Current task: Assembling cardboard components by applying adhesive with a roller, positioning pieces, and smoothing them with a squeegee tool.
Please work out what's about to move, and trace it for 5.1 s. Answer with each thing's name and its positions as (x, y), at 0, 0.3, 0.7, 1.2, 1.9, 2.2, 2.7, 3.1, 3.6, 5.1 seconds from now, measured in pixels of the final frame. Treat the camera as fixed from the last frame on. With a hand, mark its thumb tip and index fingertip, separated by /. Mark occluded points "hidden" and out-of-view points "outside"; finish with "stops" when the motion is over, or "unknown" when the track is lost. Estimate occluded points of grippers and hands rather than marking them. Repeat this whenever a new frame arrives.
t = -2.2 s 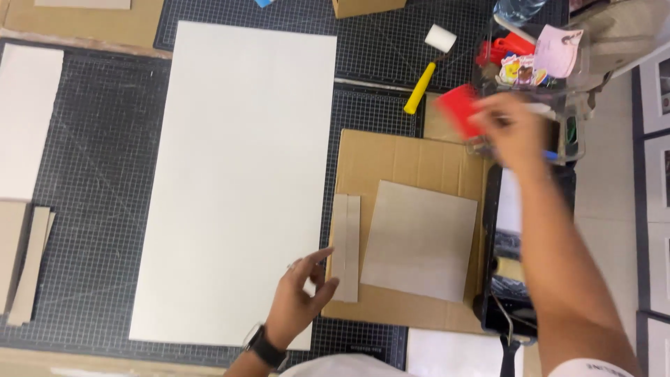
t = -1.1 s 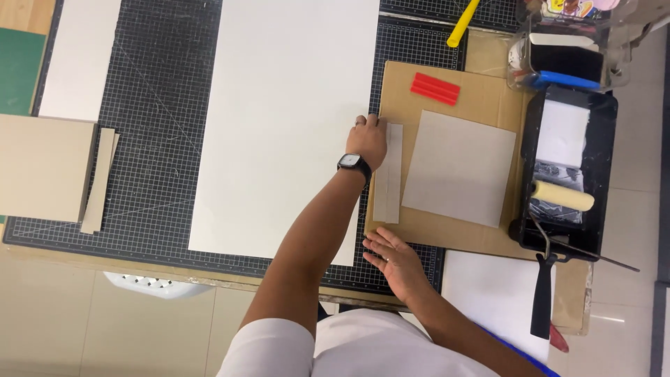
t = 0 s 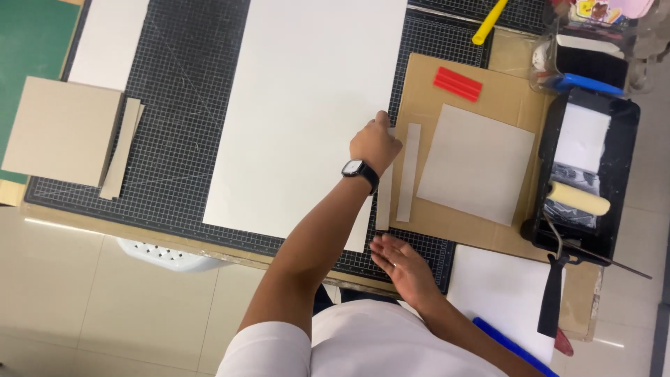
narrow grey cardboard strip: (385, 181) (378, 183) (376, 182) (388, 173) (341, 186) (321, 166) (321, 167) (240, 161) (233, 130) (229, 154)
left hand: (387, 145)/(386, 130) (398, 139)/(384, 120) (378, 167)/(373, 146) (385, 184)/(371, 150) (336, 191)/(324, 155) (276, 167)/(270, 136) (226, 156)/(226, 122) (203, 140)/(209, 129) (196, 142)/(203, 133) (202, 149)/(211, 146)
right hand: (387, 250)/(384, 239) (409, 209)/(413, 198) (403, 218)/(409, 209) (410, 217)/(411, 207) (333, 201)/(341, 190) (311, 177)/(322, 166) (307, 176)/(319, 167) (226, 173)/(242, 161) (221, 140)/(233, 132) (221, 165)/(231, 156)

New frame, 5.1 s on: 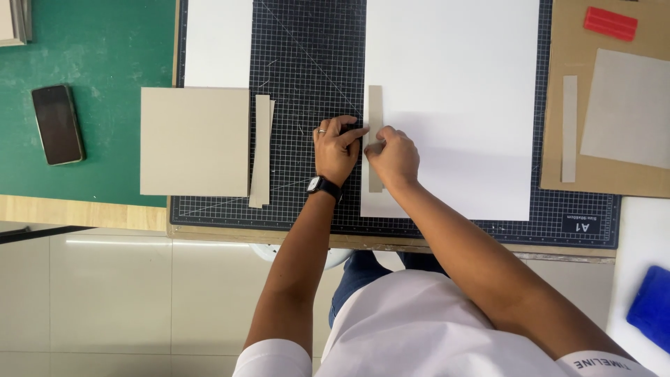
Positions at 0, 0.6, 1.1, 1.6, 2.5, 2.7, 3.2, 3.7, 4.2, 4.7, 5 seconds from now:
left hand: (353, 136)/(366, 131) (354, 137)/(368, 131) (356, 137)/(368, 131) (358, 139)/(368, 132) (364, 104)/(370, 95) (361, 104)/(370, 95) (380, 121)/(375, 111) (483, 120)/(495, 96) (615, 137)/(590, 103) (628, 114)/(578, 96) (629, 107)/(586, 100)
right hand: (371, 150)/(380, 139) (370, 149)/(380, 140) (371, 149)/(379, 141) (372, 152)/(378, 145) (381, 197)/(381, 194) (383, 197)/(381, 193) (384, 199)/(382, 193) (537, 165)/(547, 155) (645, 131)/outside (665, 119)/outside (669, 113)/outside

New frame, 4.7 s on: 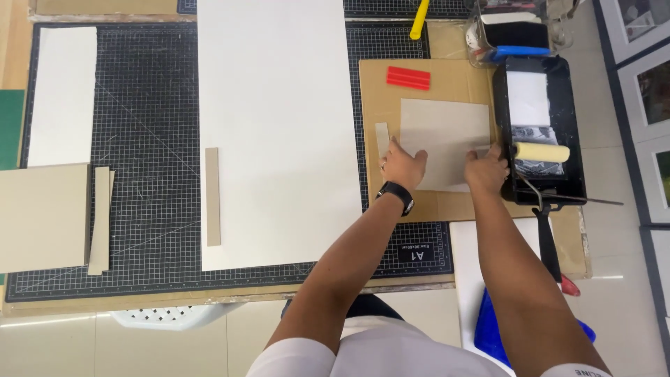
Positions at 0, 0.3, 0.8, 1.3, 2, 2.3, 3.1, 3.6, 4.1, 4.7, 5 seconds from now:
square grey cardboard panel: (446, 145) (447, 142) (418, 140) (267, 169) (254, 179) (273, 195) (270, 193) (269, 192) (265, 194) stops
left hand: (423, 153)/(392, 140) (419, 146)/(400, 142) (347, 141)/(361, 130) (176, 216)/(163, 186) (192, 202)/(195, 180) (227, 208)/(230, 194) (225, 208)/(224, 195) (224, 207)/(226, 193) (215, 213)/(216, 191) (220, 246)/(218, 223) (222, 244)/(219, 224)
right hand: (472, 151)/(497, 148) (477, 146)/(502, 145) (491, 161)/(493, 145) (360, 159)/(370, 144) (310, 173)/(312, 159) (314, 191)/(317, 176) (310, 186)/(313, 171) (309, 187)/(313, 171) (309, 191)/(313, 173) (305, 194)/(312, 173) (304, 195)/(310, 173)

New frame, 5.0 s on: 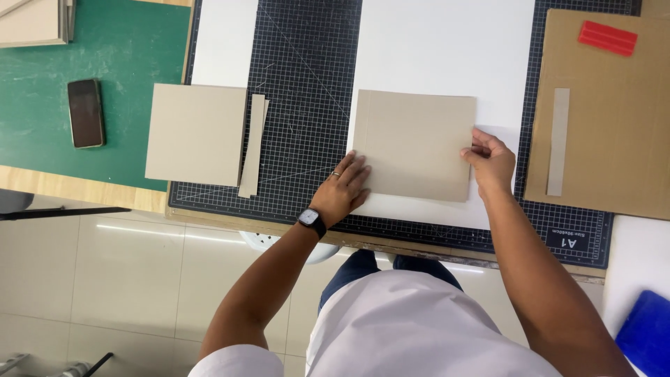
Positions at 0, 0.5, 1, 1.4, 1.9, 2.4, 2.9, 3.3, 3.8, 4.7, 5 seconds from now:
narrow grey cardboard strip: (558, 142) (558, 142) (558, 142) (558, 142) (558, 142) (558, 142) (558, 142) (558, 142) (571, 138) (538, 140) (499, 144)
left hand: (367, 190)/(370, 169) (367, 188)/(369, 168) (360, 192)/(365, 169) (358, 183)/(365, 171) (362, 179)/(369, 152) (385, 135)/(384, 108) (446, 147)/(457, 118) (455, 134)/(465, 119) (557, 151)/(564, 159) (498, 130)/(494, 106) (468, 131)/(474, 112)
right hand: (461, 154)/(474, 131) (461, 154)/(474, 131) (460, 155)/(474, 131) (457, 155)/(474, 133) (461, 158)/(484, 132) (453, 171)/(473, 152) (451, 176)/(469, 154) (456, 211)/(457, 197) (494, 238)/(497, 218) (504, 161)/(519, 148) (478, 155)/(490, 146)

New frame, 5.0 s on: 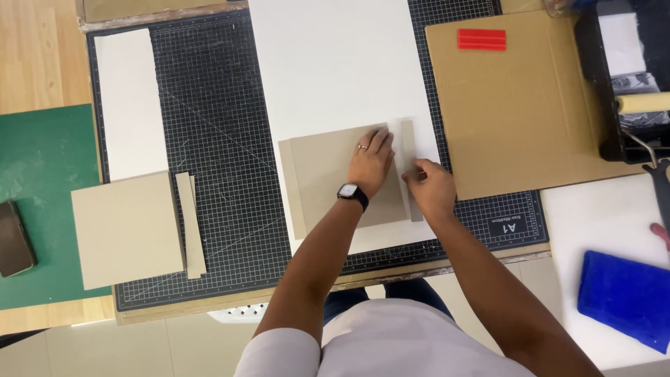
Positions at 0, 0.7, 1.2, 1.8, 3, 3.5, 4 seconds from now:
left hand: (392, 152)/(392, 135) (391, 152)/(392, 137) (390, 152)/(393, 137) (391, 151)/(394, 137) (399, 163)/(396, 138) (401, 170)/(398, 143) (407, 196)/(397, 155)
right hand: (405, 175)/(414, 163) (404, 172)/(403, 162) (403, 173)/(403, 164) (405, 177)/(404, 166) (405, 136)/(403, 122) (412, 157)/(415, 135) (415, 193)/(415, 176)

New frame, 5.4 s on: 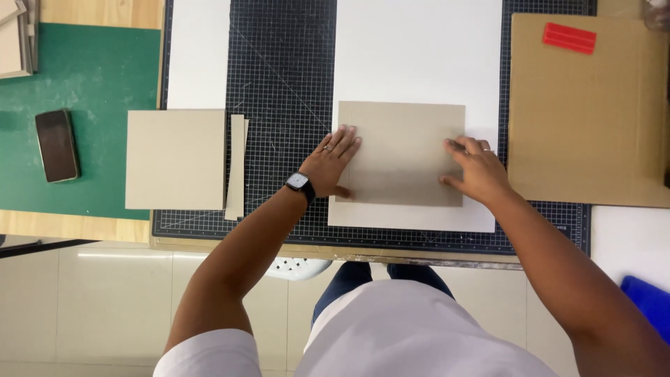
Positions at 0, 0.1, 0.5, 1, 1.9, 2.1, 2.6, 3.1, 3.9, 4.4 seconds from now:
narrow grey cardboard strip: (342, 152) (342, 152) (342, 152) (342, 152) (342, 152) (342, 152) (342, 152) (342, 152) (342, 152) (330, 249)
narrow grey cardboard strip: (457, 155) (457, 155) (457, 155) (457, 155) (457, 155) (457, 155) (457, 155) (457, 155) (457, 155) (448, 254)
square grey cardboard panel: (400, 154) (400, 154) (400, 154) (400, 154) (400, 154) (400, 154) (400, 154) (400, 154) (400, 154) (391, 256)
large white paper sheet: (416, 90) (416, 90) (416, 90) (416, 90) (416, 90) (416, 90) (416, 90) (416, 90) (416, 90) (422, 174)
left hand: (352, 198)/(360, 141) (350, 203)/(360, 140) (357, 183)/(365, 108) (350, 196)/(365, 135) (349, 170)/(337, 158) (347, 169)/(336, 157) (351, 165)/(351, 115) (352, 182)/(362, 158) (386, 240)/(398, 225) (379, 331)/(376, 322)
right hand: (442, 181)/(447, 145) (442, 180)/(445, 145) (444, 180)/(449, 137) (443, 179)/(444, 133) (452, 184)/(465, 172) (452, 185)/(466, 172) (456, 141)/(462, 120) (441, 165)/(447, 135) (401, 141)/(405, 112) (417, 235)/(412, 211)

